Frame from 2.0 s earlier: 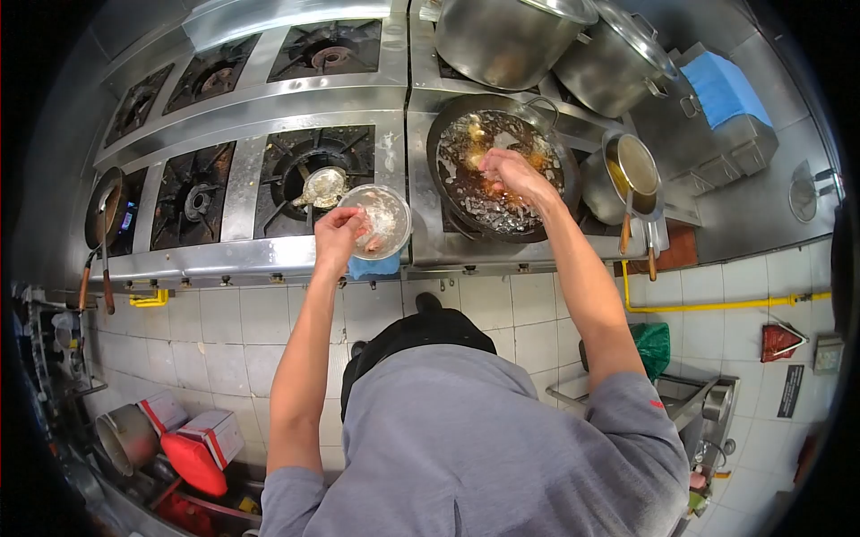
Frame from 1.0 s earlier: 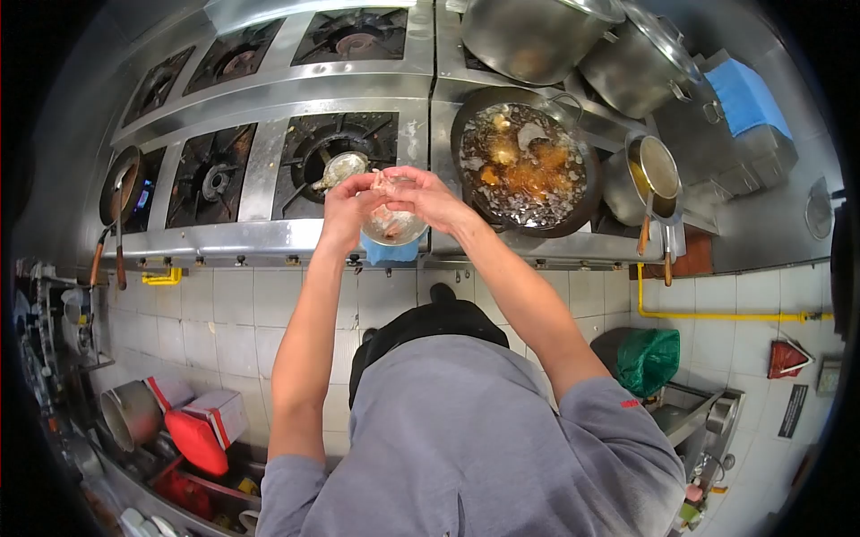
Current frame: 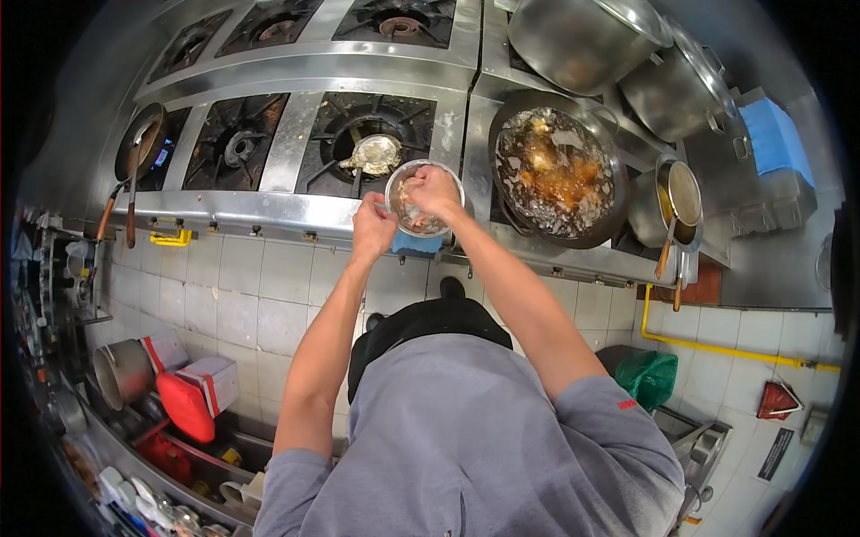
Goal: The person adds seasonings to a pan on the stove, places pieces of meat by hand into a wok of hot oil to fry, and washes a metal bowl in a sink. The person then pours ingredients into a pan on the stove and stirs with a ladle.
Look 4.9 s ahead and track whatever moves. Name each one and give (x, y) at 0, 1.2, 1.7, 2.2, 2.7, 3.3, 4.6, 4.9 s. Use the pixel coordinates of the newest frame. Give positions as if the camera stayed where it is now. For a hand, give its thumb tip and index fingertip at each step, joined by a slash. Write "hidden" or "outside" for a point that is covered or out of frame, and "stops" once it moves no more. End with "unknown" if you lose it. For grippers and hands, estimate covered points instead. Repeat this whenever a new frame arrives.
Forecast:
flour-dusted metal bowl: (425, 197) (426, 196) (431, 201) (407, 214) (421, 241) (465, 273) (631, 463) (643, 505)
floured piece of meat: (413, 187) (540, 199) hidden hidden hidden hidden hidden hidden
floured piece of meat: (419, 223) (421, 218) (424, 223) (395, 239) (429, 248) (566, 211) hidden hidden
left hand: (391, 213)/(383, 199) (397, 207)/(390, 197) (399, 214)/(391, 213) (372, 231)/(366, 232) (388, 255)/(382, 253) (433, 294)/(428, 292) (626, 447)/(627, 443) (643, 491)/(644, 488)
right hand: (414, 180)/(417, 180) (545, 201)/(544, 193) (446, 220)/(436, 193) (403, 237)/(394, 224) (432, 242)/(432, 232) (575, 217)/(577, 211) (617, 509)/(619, 508) outside

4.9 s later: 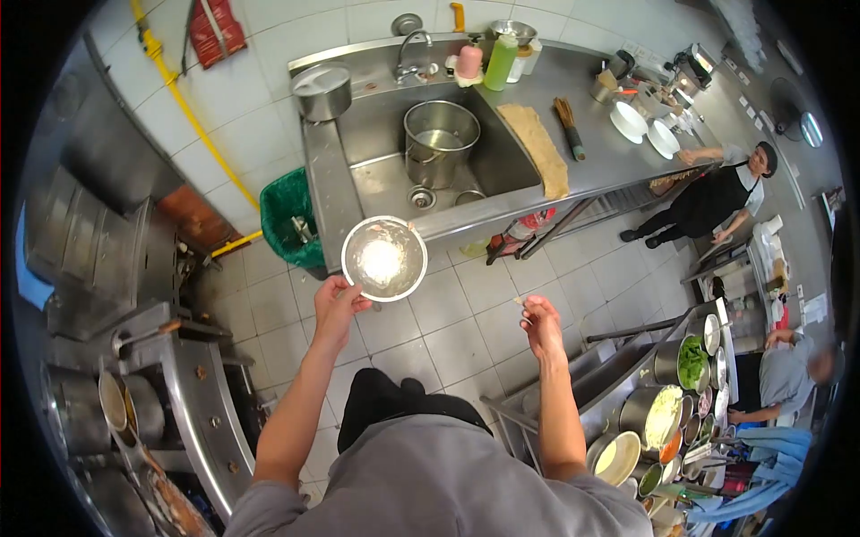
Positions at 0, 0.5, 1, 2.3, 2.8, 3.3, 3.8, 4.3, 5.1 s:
flour-dusted metal bowl: (384, 258) (436, 175) (474, 198) (474, 198) (474, 198) (474, 198) hidden hidden hidden
left hand: (357, 281)/(351, 282) (421, 181)/(417, 181) (437, 173)/(437, 173) (424, 149)/(422, 154) (414, 154)/(422, 151) (340, 256)/(347, 261) (439, 505)/(441, 501) (484, 461)/(486, 463) (471, 461)/(469, 464)
right hand: (526, 300)/(527, 296) (526, 208)/(526, 205) (467, 135)/(463, 133) (441, 139)/(432, 136) (408, 153)/(400, 161) (409, 136)/(412, 138) (272, 419)/(271, 417) (252, 510)/(252, 495) (255, 509)/(254, 501)

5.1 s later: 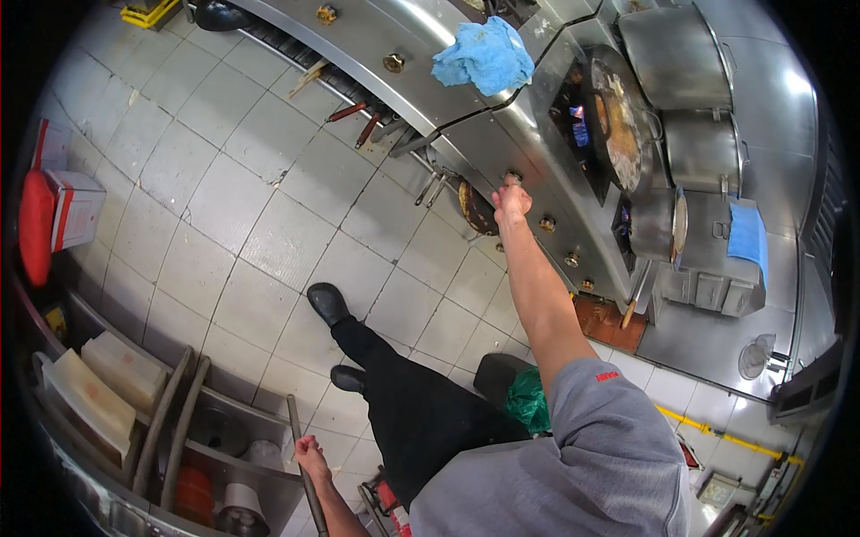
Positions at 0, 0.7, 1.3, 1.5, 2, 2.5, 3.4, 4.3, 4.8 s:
left hand: (313, 438)/(312, 436) (274, 436)/(276, 438) (275, 396)/(276, 395) (275, 412)/(276, 414) (251, 407)/(253, 408) (205, 477)/(167, 455) unknown
right hand: (509, 171)/(510, 180) (490, 56)/(497, 34) (455, 136)/(484, 112) (473, 189)/(492, 193) (494, 179)/(495, 187) (244, 279)/(216, 254) unknown

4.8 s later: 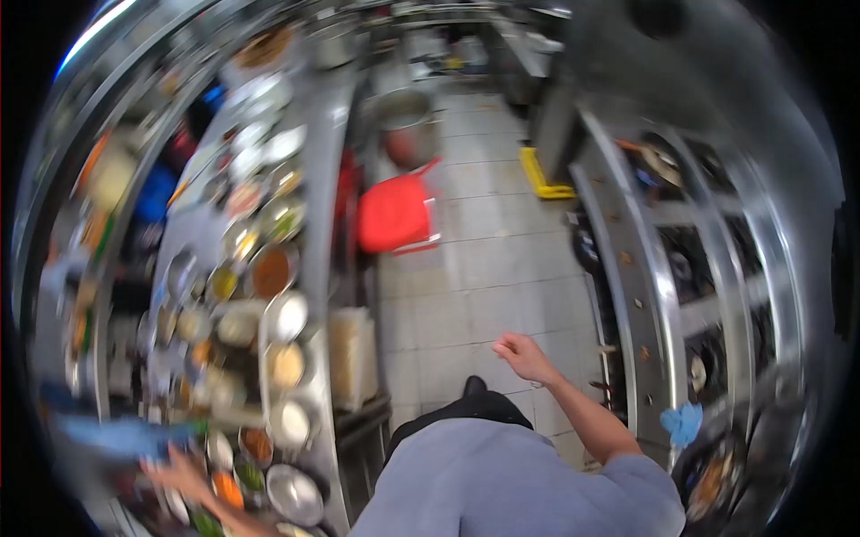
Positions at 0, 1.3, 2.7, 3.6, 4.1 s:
long ladle with wooden handle: hidden (661, 160) (660, 163) (681, 183) (682, 181)
small shiny steel bowl: (284, 180) (284, 180) (277, 192) (625, 87) (676, 128)
left hand: (165, 439)/(141, 451) (489, 184)/(486, 180) (285, 195)/(283, 198) (604, 90)/(601, 90) (664, 124)/(667, 122)
right hand: (495, 344)/(497, 350) (667, 175)/(661, 172) (651, 175)/(652, 179) (676, 202)/(678, 204) (675, 208)/(685, 205)

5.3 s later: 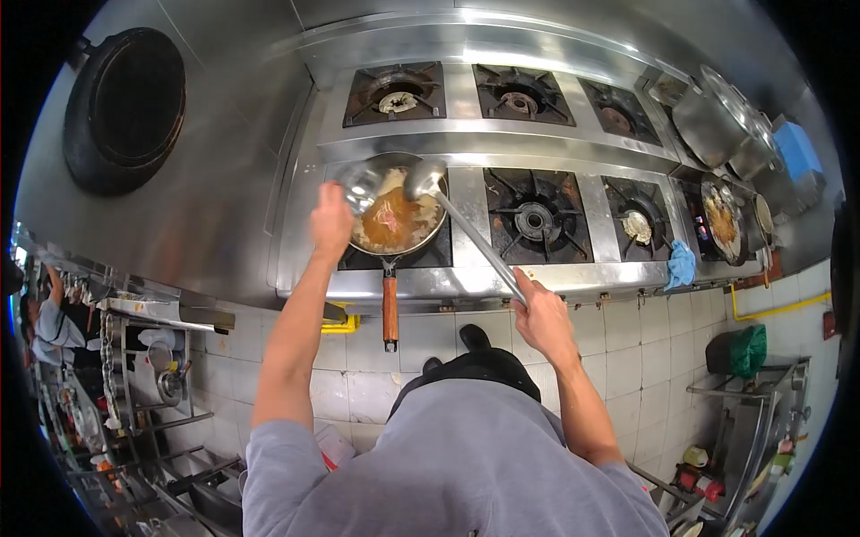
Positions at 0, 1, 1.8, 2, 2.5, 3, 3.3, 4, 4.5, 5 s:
long ladle with wooden handle: (474, 238) (500, 221) (457, 260) (447, 269) (445, 237) (448, 242) (452, 249) (464, 245) (415, 254) (427, 281)
small shiny steel bowl: (357, 188) (365, 205) outside outside outside outside outside hidden hidden hidden
left hand: (342, 198)/(341, 187) (333, 227)/(326, 217) (391, 528)/(402, 533) outside outside outside/(395, 534) (404, 499)/(400, 497) (395, 456)/(388, 452) (349, 453)/(349, 451) (349, 455)/(354, 456)
right hand: (522, 301)/(522, 267) (556, 264)/(545, 235) (492, 274)/(490, 265) (483, 288)/(483, 283) (466, 270)/(472, 244) (471, 269)/(476, 260) (479, 253)/(467, 264) (504, 290)/(505, 284) (440, 291)/(444, 290) (456, 312)/(445, 320)

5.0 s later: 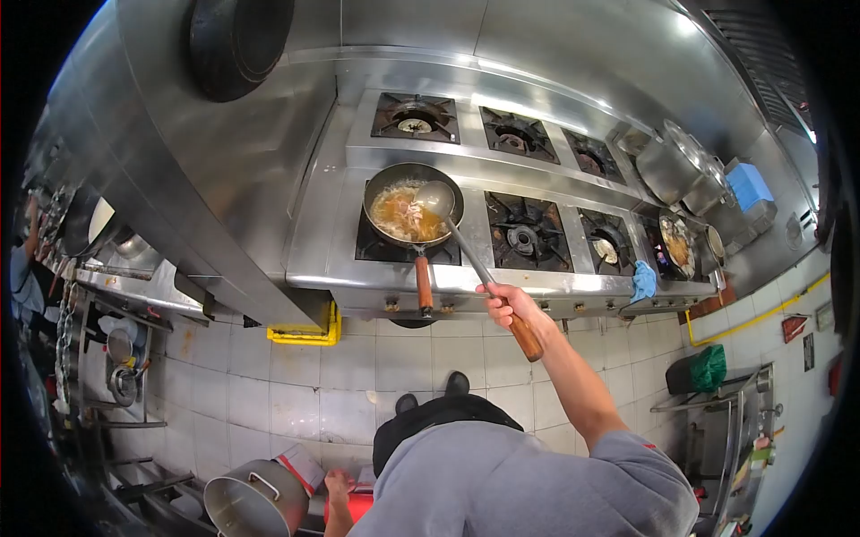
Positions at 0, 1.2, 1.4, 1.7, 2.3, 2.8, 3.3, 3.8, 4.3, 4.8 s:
long ladle with wooden handle: (468, 252) (456, 236) (454, 241) (454, 248) (474, 260) (586, 438) (603, 500) (705, 457) (750, 441) (754, 428)
left hand: (338, 463)/(342, 465) (344, 445)/(345, 445) (340, 427)/(342, 427) (306, 393)/(309, 393) (342, 372)/(343, 373) (447, 389)/(446, 390) (554, 383)/(549, 384) (670, 362)/(669, 362) (655, 373)/(655, 375) (664, 409)/(663, 410)
right hand: (491, 279)/(480, 287) (469, 262)/(463, 268) (474, 262)/(462, 266) (467, 282)/(459, 287) (484, 311)/(492, 307) (572, 466)/(572, 471) (588, 505)/(584, 509) (692, 459)/(690, 462) (742, 441)/(740, 442) (749, 429)/(747, 429)

